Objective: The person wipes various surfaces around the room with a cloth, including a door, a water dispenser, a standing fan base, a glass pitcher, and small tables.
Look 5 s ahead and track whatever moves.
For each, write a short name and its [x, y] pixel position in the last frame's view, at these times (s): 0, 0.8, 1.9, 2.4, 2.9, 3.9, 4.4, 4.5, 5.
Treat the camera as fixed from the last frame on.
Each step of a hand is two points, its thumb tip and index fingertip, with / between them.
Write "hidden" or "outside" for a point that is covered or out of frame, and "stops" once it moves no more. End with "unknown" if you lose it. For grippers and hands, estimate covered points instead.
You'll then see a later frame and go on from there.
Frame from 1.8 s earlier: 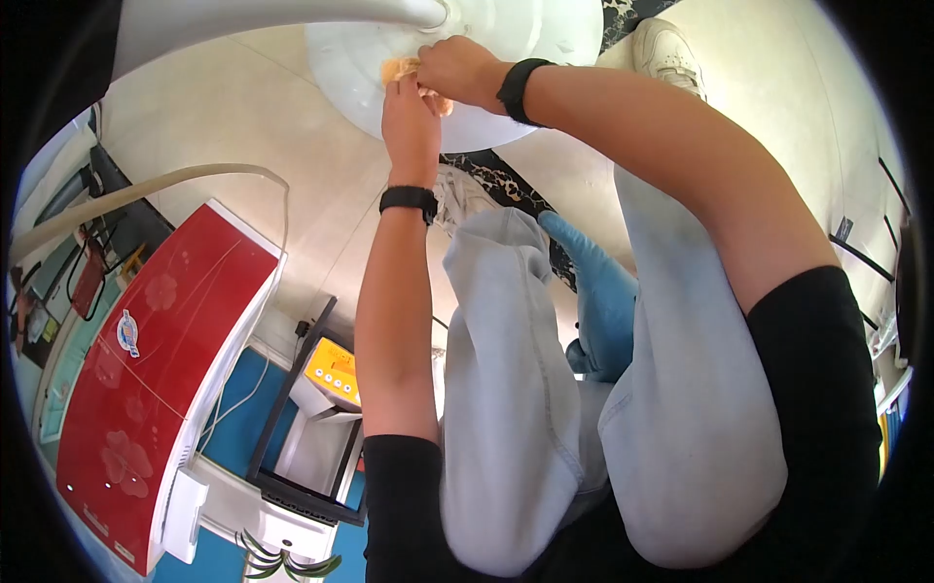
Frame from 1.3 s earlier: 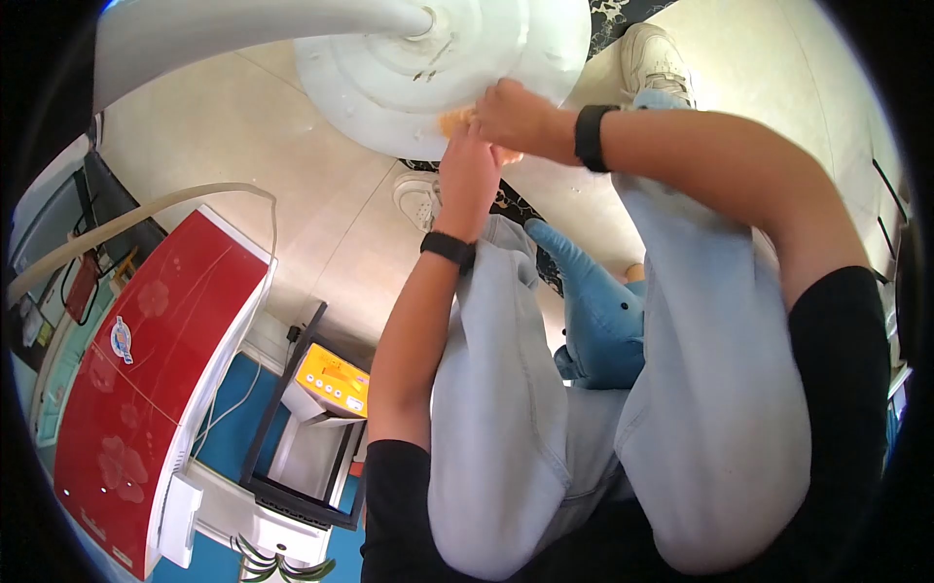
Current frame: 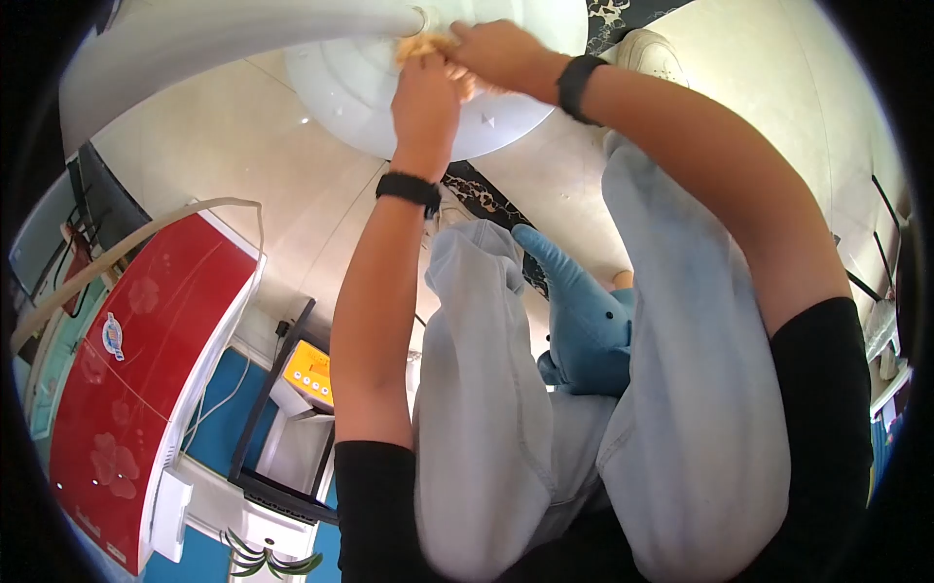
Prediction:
orange cloth: [436, 63] [525, 96] [533, 122] [429, 313] [368, 472] [371, 486] [396, 522] [402, 522] [419, 499]
left hand: [453, 77]/[440, 62] [551, 115]/[534, 99] [529, 130]/[516, 115] [391, 336]/[363, 315] [356, 485]/[339, 481] [367, 493]/[355, 491] [411, 524]/[399, 529] [420, 520]/[405, 527] [445, 502]/[431, 508]
right hand: [470, 62]/[445, 47] [557, 98]/[560, 95] [540, 99]/[540, 93] [437, 274]/[368, 280] [355, 456]/[323, 448] [367, 478]/[355, 477] [398, 515]/[395, 523] [406, 521]/[405, 527] [443, 500]/[437, 505]

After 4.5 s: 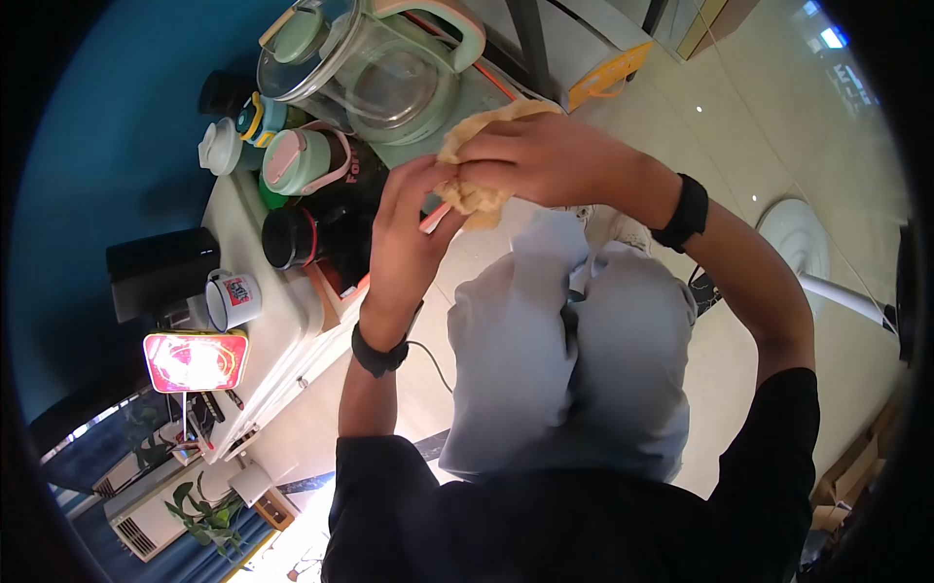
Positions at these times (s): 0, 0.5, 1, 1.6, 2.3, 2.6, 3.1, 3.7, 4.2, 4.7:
orange cloth: [479, 163] [419, 182] [415, 201] [418, 199] [508, 141] [521, 126] [510, 118] [470, 180] [560, 136] [604, 169]
left hand: [459, 206]/[449, 166] [412, 240]/[386, 208] [408, 266]/[395, 242] [423, 248]/[409, 234] [493, 182]/[480, 138] [501, 152]/[499, 119] [495, 131]/[493, 112] [457, 224]/[452, 197] [542, 159]/[543, 125] outside
right hand: [501, 179]/[476, 173] [438, 241]/[404, 224] [432, 236]/[414, 230] [445, 227]/[430, 220] [532, 161]/[496, 146] [536, 145]/[507, 126] [533, 127]/[502, 106] [490, 200]/[465, 201] [590, 156]/[552, 131] [631, 201]/[607, 155]

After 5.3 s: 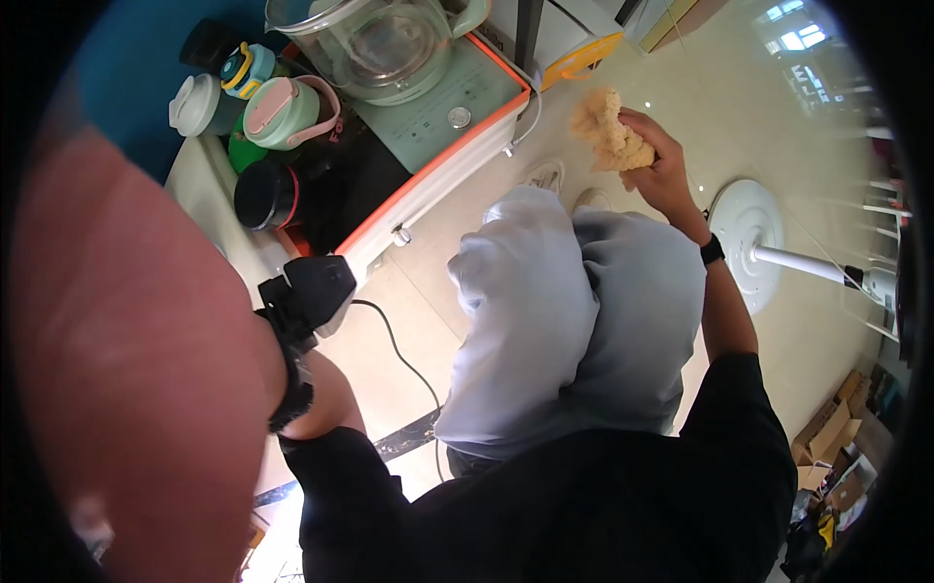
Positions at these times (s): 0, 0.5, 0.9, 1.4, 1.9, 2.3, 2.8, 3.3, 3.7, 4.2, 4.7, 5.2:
orange cloth: [611, 134] [623, 133] [609, 96] outside outside outside outside outside outside outside outside outside
glass kettle with green base and lid: [374, 41] [374, 41] [374, 41] [374, 41] [374, 41] [374, 41] [374, 41] [353, 20] [342, 9] [326, 0] [342, 6] [218, 52]
right hand: [629, 167]/[614, 119] [637, 160]/[624, 115] [630, 121]/[620, 75] outside outside [317, 29]/outside outside outside outside outside outside outside

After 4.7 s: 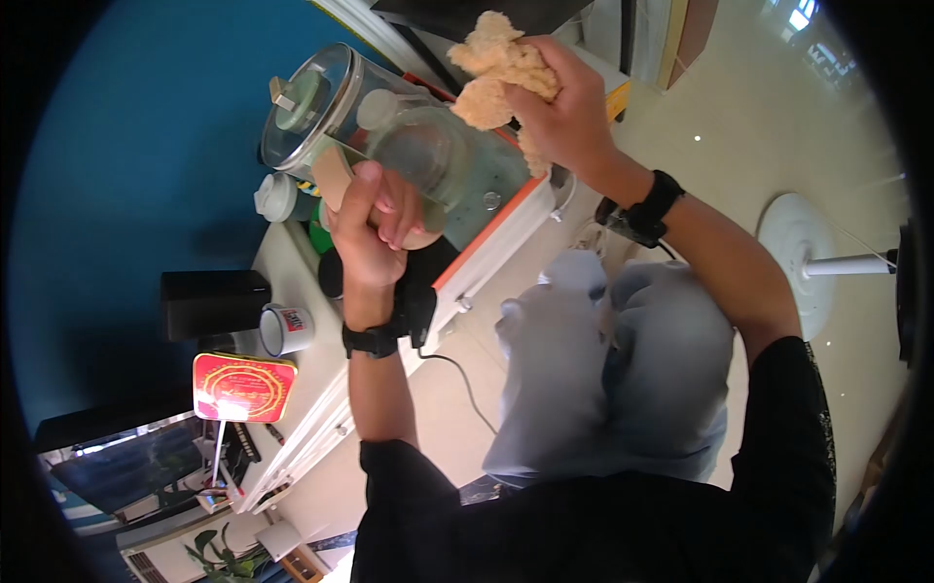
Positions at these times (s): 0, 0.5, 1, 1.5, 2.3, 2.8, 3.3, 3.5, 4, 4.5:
orange cloth: [502, 79] [474, 89] [644, 123] [810, 196] [784, 363] [795, 308] [787, 191] [814, 239] [813, 244] [662, 199]
glass kettle with green base and lid: [371, 134] [295, 185] [349, 146] [592, 195] [592, 288] [636, 286] [646, 261] [647, 260] [652, 283] [643, 289]
left hand: [360, 161]/[379, 206] [233, 428]/[276, 434] [484, 426]/[453, 403] [548, 270]/[507, 189] [482, 319]/[518, 272] [570, 349]/[571, 324] [578, 341]/[580, 305] [572, 340]/[574, 298] [585, 348]/[583, 300] [566, 346]/[538, 281]
right hand: [501, 86]/[511, 52] [462, 62]/[425, 76] outside/[538, 6] [827, 214]/[786, 142] [703, 473]/[752, 343] [775, 349]/[796, 252] [780, 193]/[745, 141] [805, 268]/[795, 181] [821, 252]/[789, 167] [739, 239]/[702, 220]

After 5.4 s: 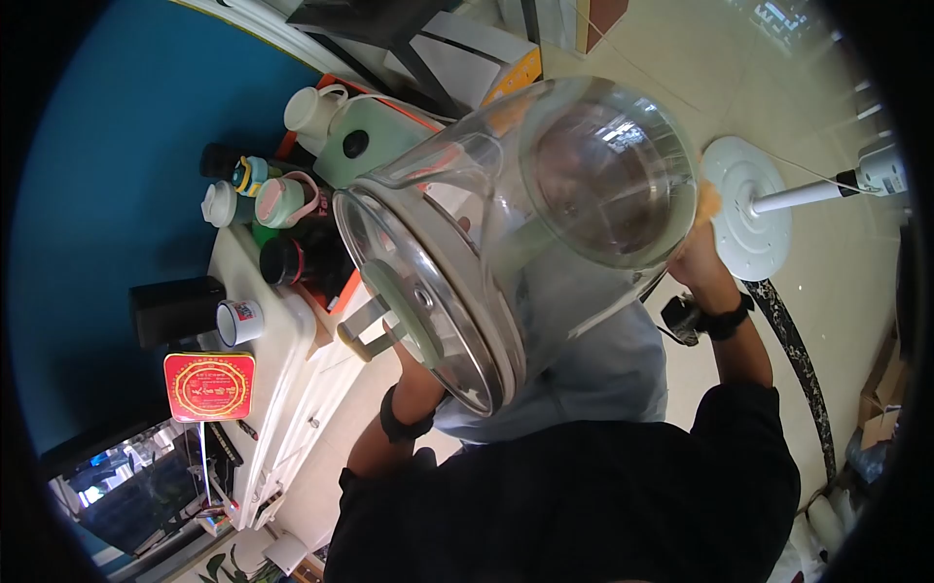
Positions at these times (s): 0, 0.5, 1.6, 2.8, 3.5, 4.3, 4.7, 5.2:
orange cloth: [698, 204] [698, 182] [644, 202] [632, 153] [499, 136] [660, 196] [666, 202] [668, 201]
glass kettle with green base and lid: [511, 236] [500, 214] [496, 201] [453, 160] [484, 143] [316, 165] [307, 136] [313, 139]
left hand: [442, 292]/[408, 223] [425, 276]/[405, 220] [480, 293]/[460, 260] [449, 271]/[408, 212] [418, 253]/[371, 152] [296, 238]/[277, 210] [300, 181]/[290, 172] [290, 178]/[284, 165]
right hand: [679, 186]/[636, 169] [691, 163]/[642, 142] [607, 270]/[642, 182] [646, 128]/[622, 65] [652, 86]/[592, 81] [667, 147]/[666, 167] [675, 165]/[676, 183] [682, 163]/[670, 169]

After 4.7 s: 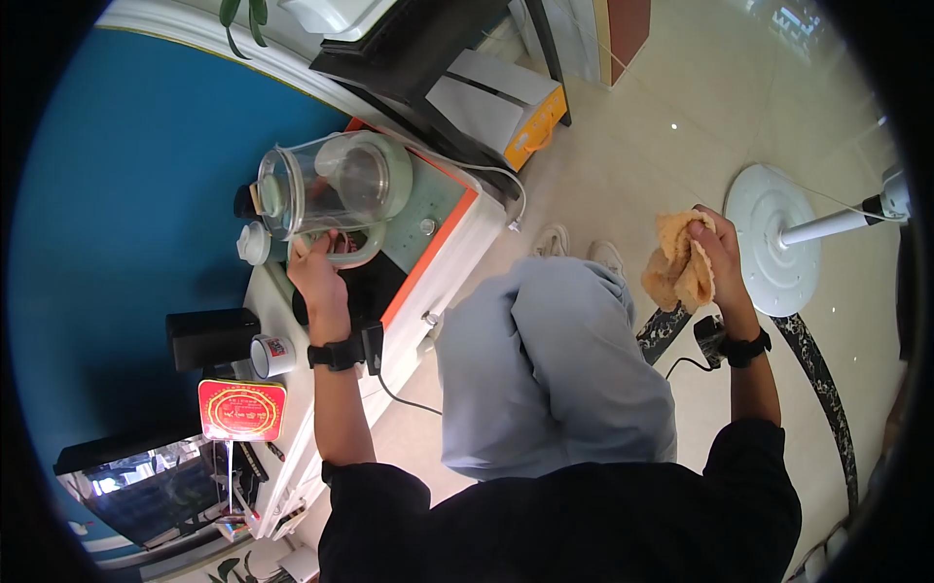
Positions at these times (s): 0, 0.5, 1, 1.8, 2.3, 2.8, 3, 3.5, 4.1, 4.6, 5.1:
orange cloth: [680, 262] [685, 258] [681, 261] [678, 265] [669, 264] [669, 263] [662, 250] [537, 169] [418, 242] [412, 245] [403, 268]
glass kettle with green base and lid: [334, 187] [341, 189] [344, 178] [344, 170] [342, 170] [344, 180] stops
left hand: [327, 235]/[318, 225] [318, 230]/[313, 217] [312, 215]/[312, 203] [315, 211]/[315, 196] [319, 203]/[317, 190] [330, 219]/[323, 201] [328, 214]/[321, 203] [358, 277]/[328, 247] [416, 284]/[400, 254] [412, 287]/[396, 262] [399, 305]/[385, 284]
right hand: [691, 223]/[692, 241] [700, 217]/[688, 223] [702, 221]/[685, 223] [698, 225]/[684, 224] [688, 224]/[675, 227] [683, 234]/[673, 225] [682, 210]/[668, 212] [529, 165]/[528, 146] [423, 273]/[407, 274] [415, 280]/[406, 283] [407, 298]/[397, 300]

